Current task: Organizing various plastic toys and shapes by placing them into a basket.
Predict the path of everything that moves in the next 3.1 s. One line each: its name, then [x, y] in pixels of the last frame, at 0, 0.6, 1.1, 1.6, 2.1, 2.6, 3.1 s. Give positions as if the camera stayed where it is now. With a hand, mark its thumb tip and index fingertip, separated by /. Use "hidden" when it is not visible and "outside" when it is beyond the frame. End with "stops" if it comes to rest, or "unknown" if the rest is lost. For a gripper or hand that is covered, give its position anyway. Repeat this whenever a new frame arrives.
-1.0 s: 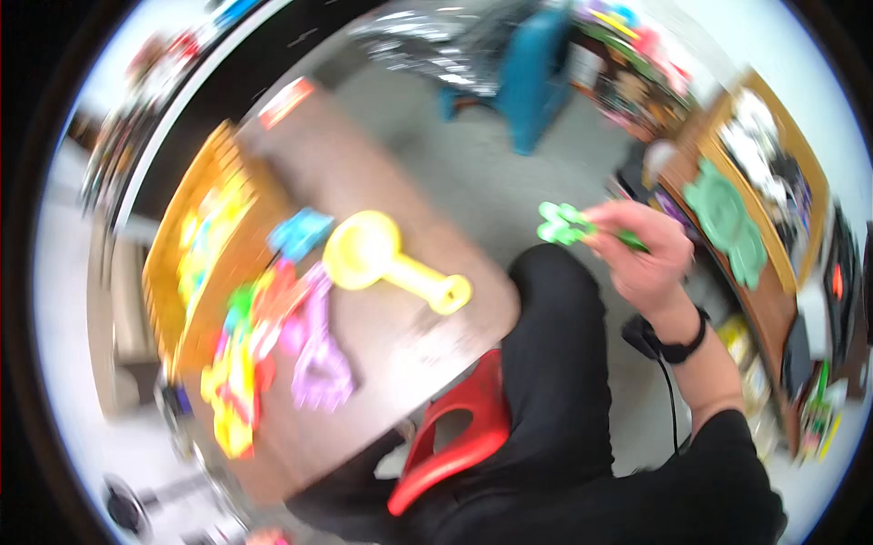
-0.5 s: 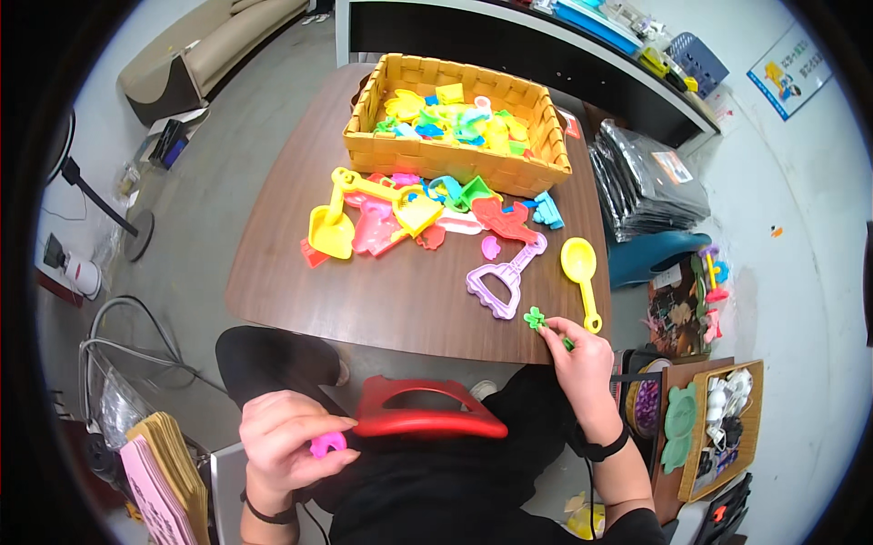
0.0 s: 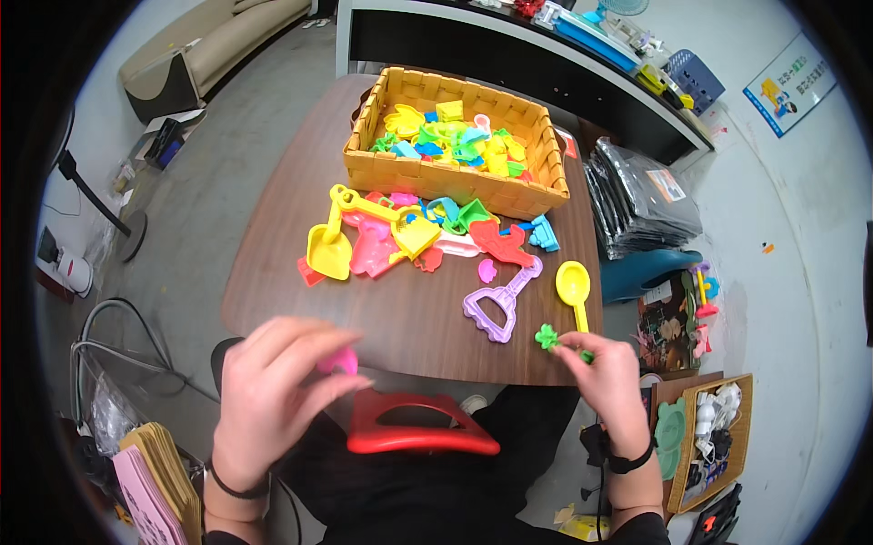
small green flower-shaped toy: [554, 339] [535, 134] hidden hidden hidden hidden hidden
yellow castle-shaped sand mold: [416, 234] [416, 234] [416, 234] [416, 237] [405, 221] [453, 239] [494, 133]
left hand: [354, 380]/[344, 331] [387, 144]/[388, 121] [351, 246]/[356, 213] [391, 253]/[392, 200] [371, 224]/[372, 198] [402, 233]/[394, 210] [364, 230]/[361, 208]
right hand: [550, 347]/[559, 339] [509, 136]/[519, 108] [537, 228]/[544, 187] [508, 316]/[521, 269] [505, 321]/[519, 281] [499, 291]/[513, 262] [484, 161]/[495, 153]

